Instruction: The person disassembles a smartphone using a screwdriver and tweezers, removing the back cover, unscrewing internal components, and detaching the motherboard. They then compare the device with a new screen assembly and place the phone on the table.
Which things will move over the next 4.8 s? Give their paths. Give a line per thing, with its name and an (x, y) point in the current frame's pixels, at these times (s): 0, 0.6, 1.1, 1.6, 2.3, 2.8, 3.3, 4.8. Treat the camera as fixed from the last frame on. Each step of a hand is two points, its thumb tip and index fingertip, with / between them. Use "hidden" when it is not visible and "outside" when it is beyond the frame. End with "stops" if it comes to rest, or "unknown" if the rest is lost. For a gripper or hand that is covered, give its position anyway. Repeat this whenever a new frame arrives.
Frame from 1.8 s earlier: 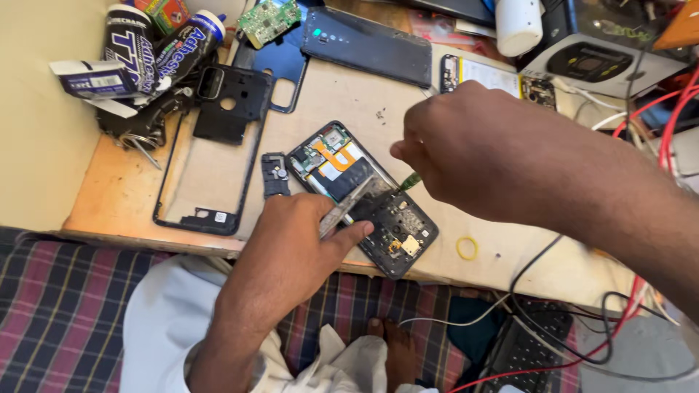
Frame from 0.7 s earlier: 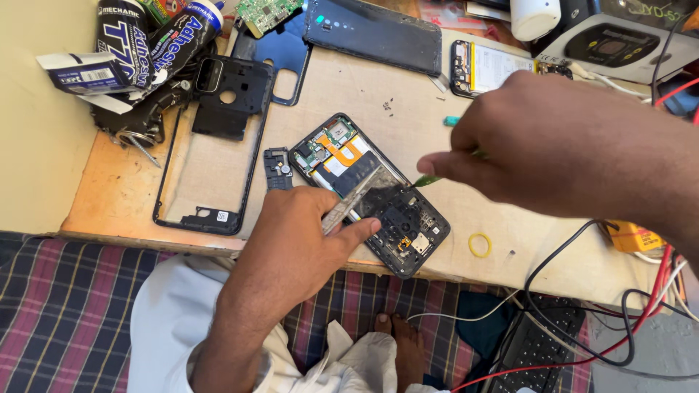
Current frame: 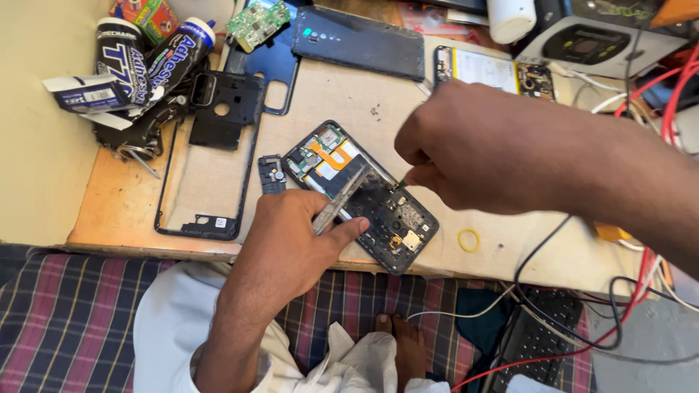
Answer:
left hand: (364, 224)/(334, 243) (362, 224)/(334, 237) (360, 226)/(334, 238) (363, 224)/(332, 235) (365, 225)/(332, 233) (366, 219)/(326, 231) (365, 222)/(330, 243) (364, 223)/(332, 237)
right hand: (415, 184)/(440, 178) (432, 186)/(430, 168) (406, 192)/(433, 175) (404, 161)/(399, 147) (436, 179)/(414, 179) (428, 188)/(424, 172) (392, 114)/(392, 105) (395, 182)/(400, 135)

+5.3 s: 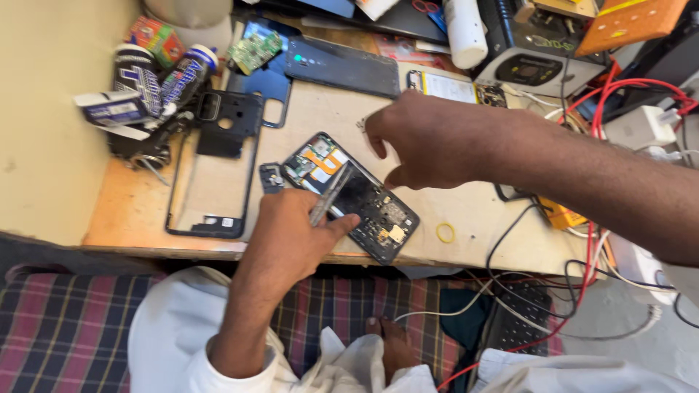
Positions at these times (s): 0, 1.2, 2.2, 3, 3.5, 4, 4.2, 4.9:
opened black smartphone with orange flex cable: (352, 198) (344, 178) (361, 193) (355, 192) stops
green precision screwdriver: hidden hidden (403, 169) (391, 183) (415, 169) (399, 181) (402, 176) (413, 157)
metal tweezers: (331, 194) (377, 180) (324, 170) (318, 184) (301, 191) (324, 195) (320, 194) (282, 189)
left hand: (356, 220)/(322, 230) (402, 181)/(393, 180) (335, 173)/(326, 154) (330, 191)/(319, 175) (319, 185)/(311, 170) (330, 198)/(322, 183) (323, 198)/(316, 185) (314, 187)/(295, 130)
right hand: (389, 189)/(403, 166) (331, 96)/(336, 64) (387, 178)/(421, 165) (396, 179)/(429, 177) (402, 180)/(414, 162) (402, 180)/(408, 176) (400, 179)/(413, 177) (381, 164)/(391, 141)

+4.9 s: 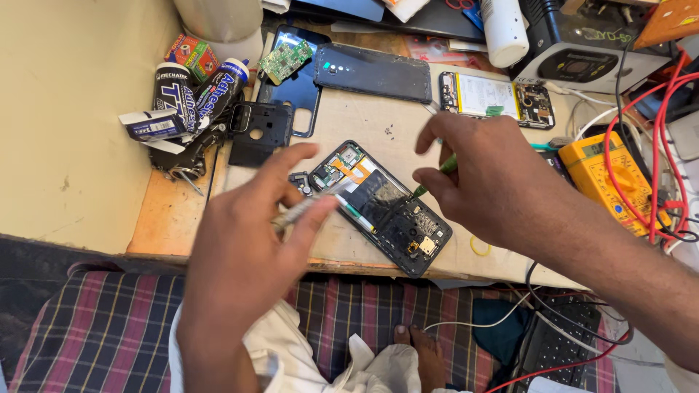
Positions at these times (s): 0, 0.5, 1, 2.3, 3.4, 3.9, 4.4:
opened black smartphone with orange flex cable: (379, 207) (386, 207) (380, 207) (380, 207) (379, 206) (368, 230) (399, 260)
green precision screwdriver: (446, 168) (431, 190) (448, 177) (421, 193) (434, 197) (420, 237) (467, 210)
metal tweezers: (309, 204) (327, 182) (346, 203) (331, 194) (370, 209) (354, 311) (329, 313)
left hand: (341, 202)/(322, 144) (363, 214)/(333, 157) (365, 230)/(346, 186) (344, 214)/(329, 192) (373, 225)/(345, 196) (374, 312)/(349, 291) (369, 321)/(368, 289)
right hand: (411, 176)/(422, 151) (421, 188)/(471, 198) (430, 198)/(458, 187) (429, 191)/(455, 190) (423, 207)/(421, 185) (405, 251)/(409, 235) (456, 228)/(462, 218)

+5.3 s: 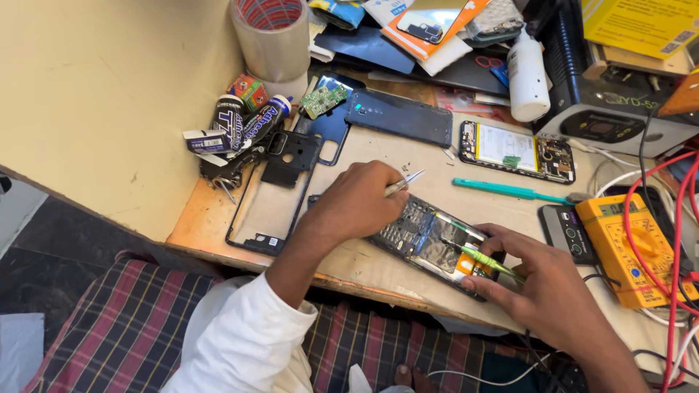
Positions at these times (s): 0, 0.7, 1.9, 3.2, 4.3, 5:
opened black smartphone with orange flex cable: (428, 235) (433, 240) (439, 241) (436, 240) (437, 240) (445, 243)
green precision screwdriver: (484, 260) (488, 265) (474, 264) stops
metal tweezers: (401, 184) (398, 244) hidden (384, 238) hidden hidden
left hand: (402, 196)/(396, 193) (390, 259)/(387, 244) (385, 268)/(380, 264) (367, 242)/(374, 235) (389, 242)/(392, 235) (403, 266)/(402, 259)
right hand: (467, 282)/(484, 253) (475, 275)/(491, 261) (468, 274)/(481, 267) (461, 273)/(478, 264) (465, 273)/(478, 261) (463, 275)/(475, 256)

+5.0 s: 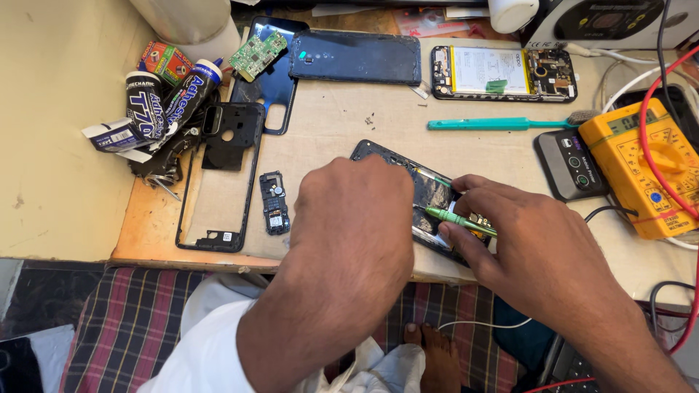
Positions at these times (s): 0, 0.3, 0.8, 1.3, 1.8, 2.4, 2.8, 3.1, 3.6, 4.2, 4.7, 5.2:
opened black smartphone with orange flex cable: (426, 201) (426, 202) (421, 204) (414, 199) (408, 207) stops
green precision screwdriver: (458, 221) (456, 221) (455, 225) (457, 224) (446, 173) (430, 162) (425, 163) (426, 156) (409, 181) (407, 185) (391, 206) (396, 202)
left hand: (374, 241)/(372, 232) (381, 228)/(378, 220) (377, 219)/(375, 216) (370, 247)/(358, 233) (371, 250)/(357, 239) (371, 248)/(357, 245) (369, 247)/(357, 246) (367, 247)/(357, 247) (367, 254)/(357, 252) (370, 250)/(357, 248) (366, 256)/(355, 251) (366, 256)/(357, 250)
right hand: (449, 235)/(462, 210) (447, 233)/(466, 221) (447, 239)/(468, 227) (452, 238)/(468, 226) (418, 198)/(422, 178) (401, 183)/(416, 169) (402, 181)/(419, 174) (403, 176)/(422, 166) (398, 171)/(418, 169) (399, 181)/(421, 170) (426, 194)/(413, 189) (427, 197)/(440, 194)

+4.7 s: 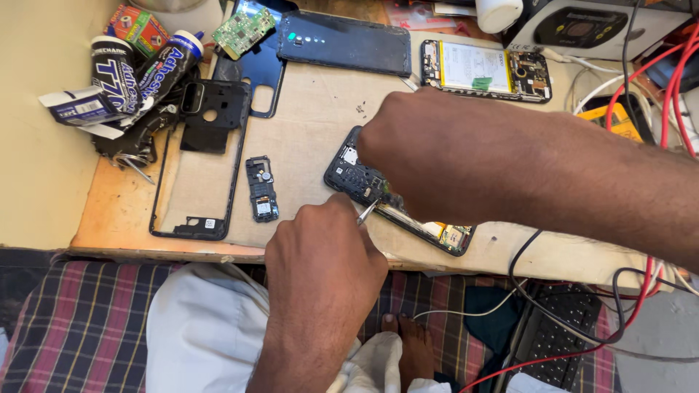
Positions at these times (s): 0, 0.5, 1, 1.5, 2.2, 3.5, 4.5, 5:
green precision screwdriver: (388, 193) (392, 190) (397, 187) (401, 184) (383, 187) (403, 170) (393, 182) (388, 188)
right hand: (423, 182)/(410, 178) (422, 186)/(434, 183) (420, 188)/(429, 190) (387, 183)/(428, 204) (355, 129)/(367, 125) (383, 141)/(398, 141) (412, 206)/(406, 196) (422, 196)/(425, 183)

